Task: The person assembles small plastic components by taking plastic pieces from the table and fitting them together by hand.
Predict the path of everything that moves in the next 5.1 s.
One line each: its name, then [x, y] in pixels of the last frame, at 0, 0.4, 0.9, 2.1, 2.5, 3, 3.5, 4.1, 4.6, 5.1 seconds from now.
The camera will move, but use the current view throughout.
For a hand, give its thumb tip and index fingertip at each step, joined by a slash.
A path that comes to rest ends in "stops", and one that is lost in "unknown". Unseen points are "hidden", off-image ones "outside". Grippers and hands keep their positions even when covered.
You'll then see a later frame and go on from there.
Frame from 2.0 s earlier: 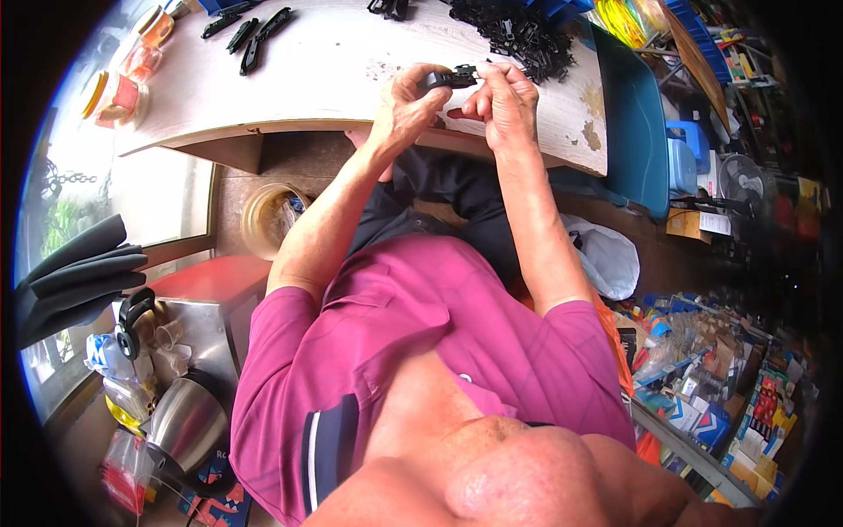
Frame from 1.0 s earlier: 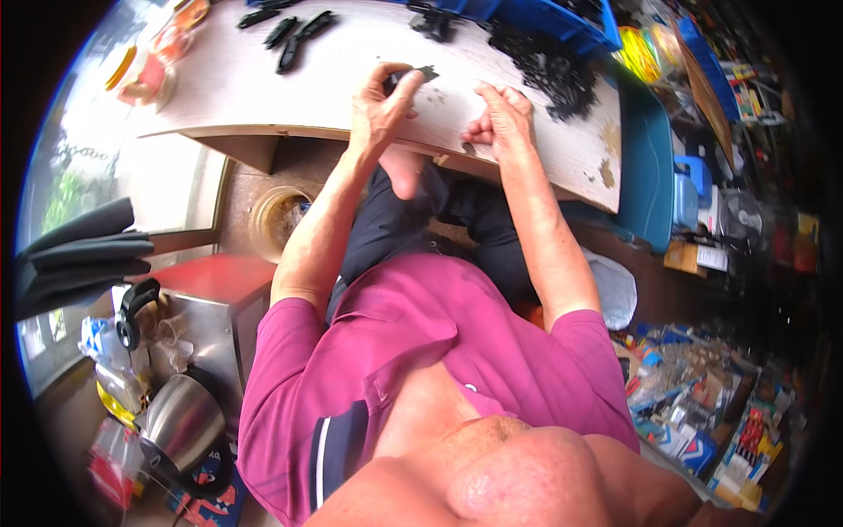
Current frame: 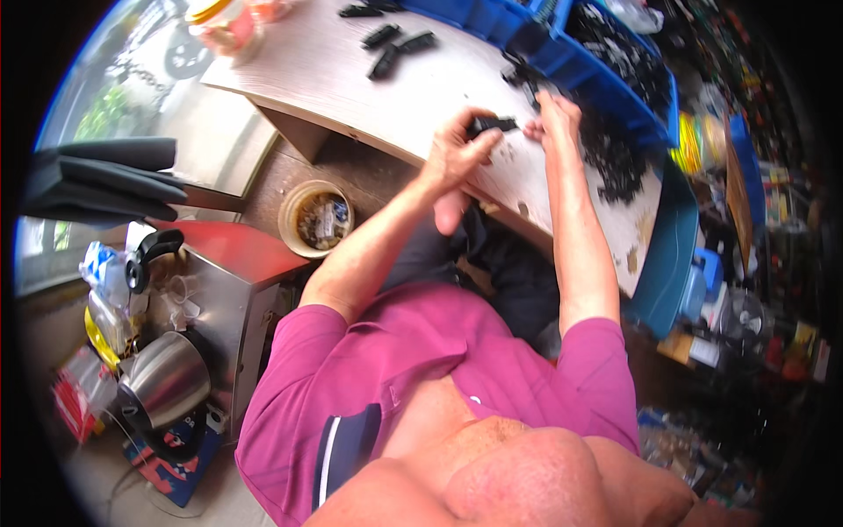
black plastic housing: [491, 125] [491, 126] [492, 117] [516, 149] [517, 157] [521, 155] [561, 186] hidden hidden hidden
black plastic housing: [416, 42] [416, 42] [416, 42] [416, 42] [416, 42] [416, 42] [416, 42] [416, 42] [416, 42] [450, 52]
black plastic lever piece: hidden [533, 109] [536, 118] [542, 146] [538, 153] [531, 158] hidden hidden hidden hidden
left hand: [499, 135]/[496, 121] [499, 136]/[494, 119] [500, 125]/[494, 112] [518, 158]/[516, 144] [518, 162]/[515, 150] [520, 149]/[517, 151] [556, 175]/[552, 176] [571, 174]/[569, 169] [579, 184]/[575, 196] [450, 52]/[442, 40]
right hand: [536, 91]/[536, 101] [535, 108]/[536, 113] [532, 133]/[532, 137] [548, 150]/[544, 163] [544, 153]/[541, 167] [545, 154]/[529, 173] [580, 185]/[566, 202] [661, 237]/[648, 235] [591, 195]/[585, 194] [583, 187]/[577, 198]

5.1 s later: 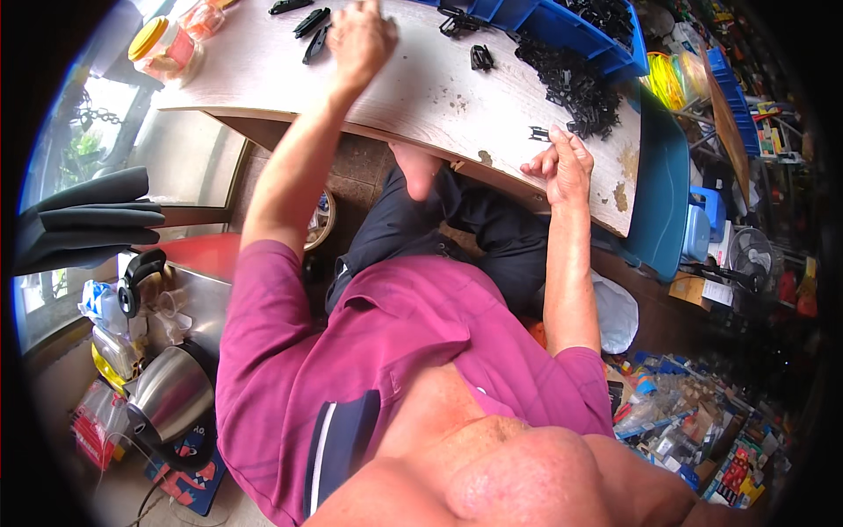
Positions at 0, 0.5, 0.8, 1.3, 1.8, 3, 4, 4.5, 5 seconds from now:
black plastic housing: [379, 20] [414, 23] [396, 54] [400, 76] [411, 97] [504, 120] [443, 85] [438, 80] [438, 62]
small black plastic clip: [540, 133] [546, 132] [536, 127] [537, 130] [537, 131] [522, 120] hidden hidden hidden
black plastic lever piece: [478, 58] [478, 58] [478, 58] [478, 58] [478, 58] [478, 58] [478, 58] [473, 53] [457, 76]
left hand: [373, 18]/[362, 9] [394, 23]/[396, 6] [409, 50]/[388, 36] [403, 60]/[385, 59] [404, 106]/[399, 95] [499, 130]/[502, 114] [452, 86]/[448, 80] [450, 88]/[440, 76] [447, 68]/[442, 58]
right hand: [545, 123]/[542, 135] [553, 127]/[549, 136] [551, 129]/[549, 136] [552, 131]/[549, 136] [552, 132]/[549, 140] [534, 117]/[532, 126] [501, 92]/[510, 100] [467, 61]/[487, 67] [466, 86]/[472, 89]

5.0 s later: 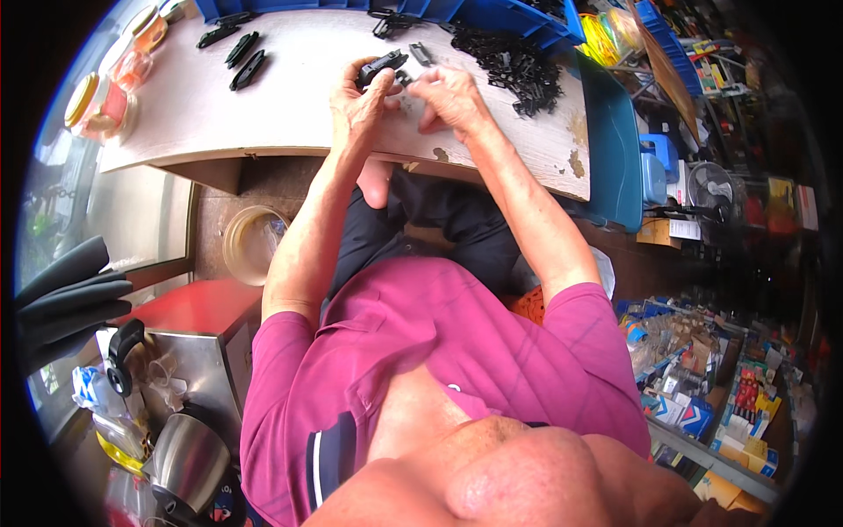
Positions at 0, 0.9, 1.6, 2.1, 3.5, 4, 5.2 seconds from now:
black plastic housing: [381, 67] [408, 102] [420, 126] [421, 128] [470, 117] [603, 138] hidden
black plastic lever piece: [403, 79] [448, 95] [435, 118] [434, 118] hidden hidden hidden
left hand: [391, 72]/[383, 62] [407, 109]/[406, 98] [415, 132]/[415, 128] [413, 135]/[414, 130] [468, 99]/[464, 104] [482, 87]/[480, 79] [252, 70]/[234, 62]
right hand: [412, 87]/[418, 88] [462, 97]/[456, 104] [448, 118]/[444, 116] [445, 120]/[441, 114] [495, 108]/[475, 126] [614, 143]/[593, 146] [508, 119]/[507, 119]

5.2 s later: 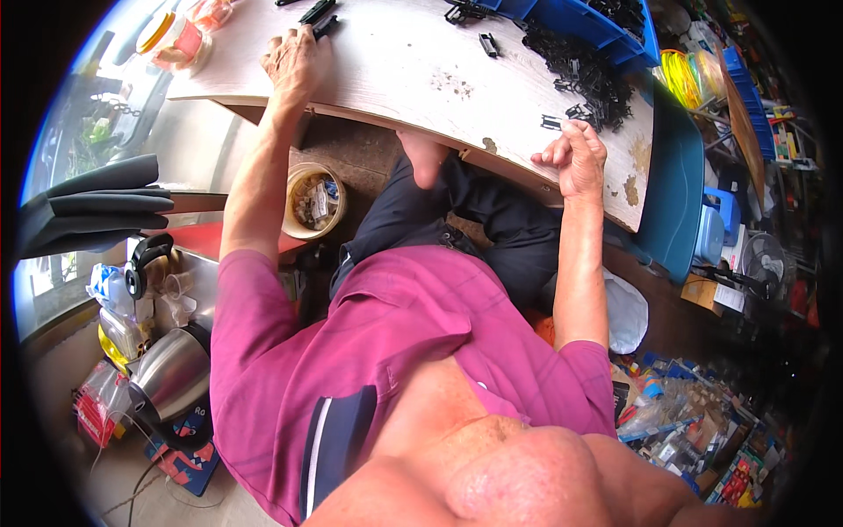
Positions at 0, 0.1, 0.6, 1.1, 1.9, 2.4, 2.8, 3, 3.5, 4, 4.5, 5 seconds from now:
black plastic housing: [321, 26] [318, 28] [493, 91] [505, 109] [508, 113] [498, 109] [446, 67] [449, 70] [447, 51] [465, 67] [477, 92] [484, 102]
small black plastic clip: [552, 123] [552, 122] [539, 102] [524, 111] [524, 115] hidden hidden hidden hidden hidden hidden hidden
black plastic lever piece: [489, 45] [489, 45] [489, 45] [489, 45] [489, 45] [489, 45] [489, 45] [489, 46] [487, 51] [487, 77] [517, 82] [503, 88]
left hand: [322, 33]/[306, 24] [320, 40]/[304, 33] [493, 103]/[491, 87] [503, 119]/[509, 105] [506, 123]/[510, 107] [515, 116]/[513, 106] [453, 69]/[450, 64] [460, 79]/[453, 68] [458, 55]/[452, 49] [472, 75]/[467, 63] [479, 102]/[480, 92] [482, 115]/[483, 110]
right hand: [565, 124]/[565, 125] [566, 124]/[566, 125] [555, 106]/[552, 109] [541, 110]/[542, 120] [537, 113]/[539, 121] [526, 108]/[530, 118] [502, 69]/[513, 77] [490, 46]/[512, 52] [489, 65]/[491, 72] [481, 85]/[485, 80] [516, 88]/[522, 81] [501, 94]/[508, 83]

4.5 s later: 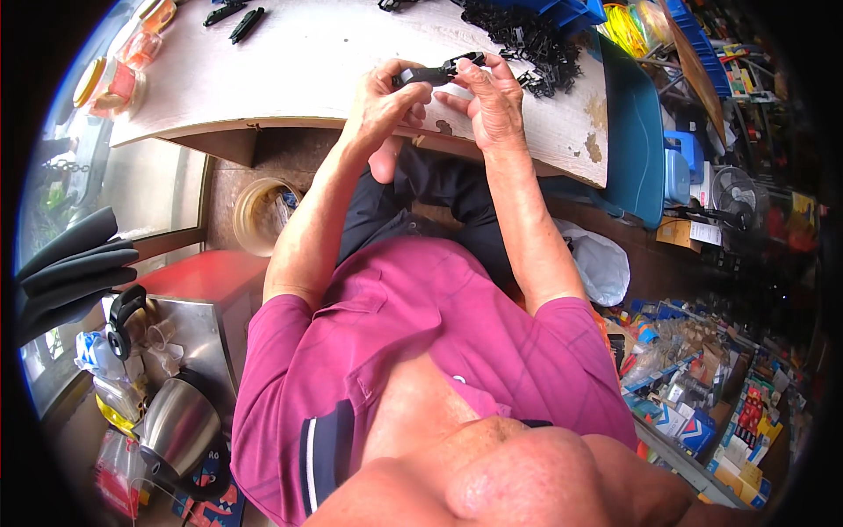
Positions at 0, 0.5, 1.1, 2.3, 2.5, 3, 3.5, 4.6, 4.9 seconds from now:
black plastic housing: [424, 76] [433, 86] [431, 87] [462, 91] [508, 93] hidden hidden hidden hidden
black plastic lever piece: [465, 61] [450, 68] [449, 70] hidden hidden hidden hidden hidden hidden
left hand: [428, 87]/[427, 76] [433, 99]/[433, 94] [430, 99]/[431, 96] [452, 81]/[455, 86] [491, 63]/[485, 54] [498, 59]/[499, 52] [488, 72]/[490, 61] [504, 85]/[506, 80] [502, 80]/[504, 74]
right hand: [464, 66]/[469, 58] [449, 75]/[455, 63] [448, 78]/[452, 66] [478, 77]/[462, 89] [533, 90]/[521, 114] [629, 123]/[614, 128] [543, 90]/[543, 93] [521, 80]/[518, 82] [521, 79]/[519, 81]

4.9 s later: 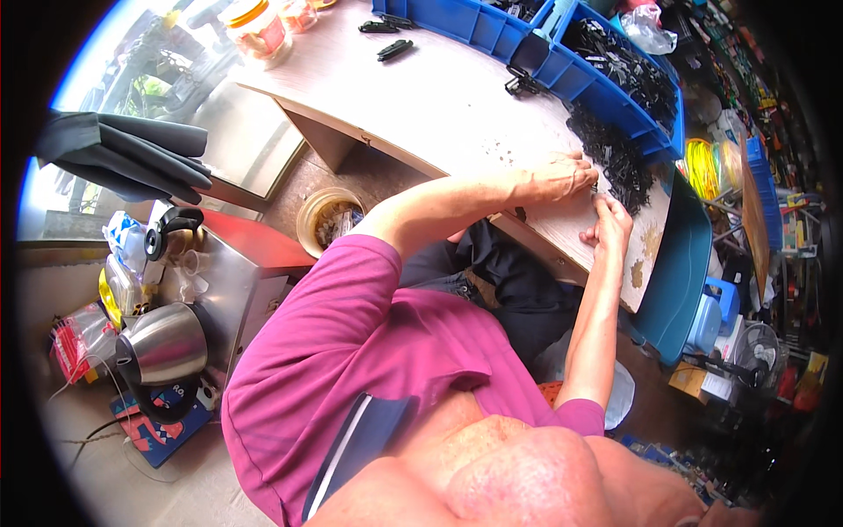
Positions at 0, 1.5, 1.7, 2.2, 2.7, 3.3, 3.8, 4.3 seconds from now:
black plastic housing: [395, 50] [384, 48] [413, 59] [452, 84] [453, 76] [548, 179] [547, 184] [537, 177]
small black plastic clip: [594, 192] [557, 185] [567, 193] [565, 191] [565, 191] [564, 181] [559, 189] hidden
left hand: [582, 190]/[585, 185] [385, 53]/[402, 39] [429, 64]/[403, 56] [455, 100]/[450, 80] [447, 83]/[442, 71] [547, 187]/[549, 174] [538, 191]/[546, 179] [548, 179]/[547, 179]
right hand: [598, 194]/[596, 195] [571, 186]/[570, 188] [579, 195]/[579, 199] [579, 193]/[576, 197] [579, 193]/[575, 200] [577, 183]/[575, 188] [572, 187]/[570, 196] [558, 182]/[560, 191]

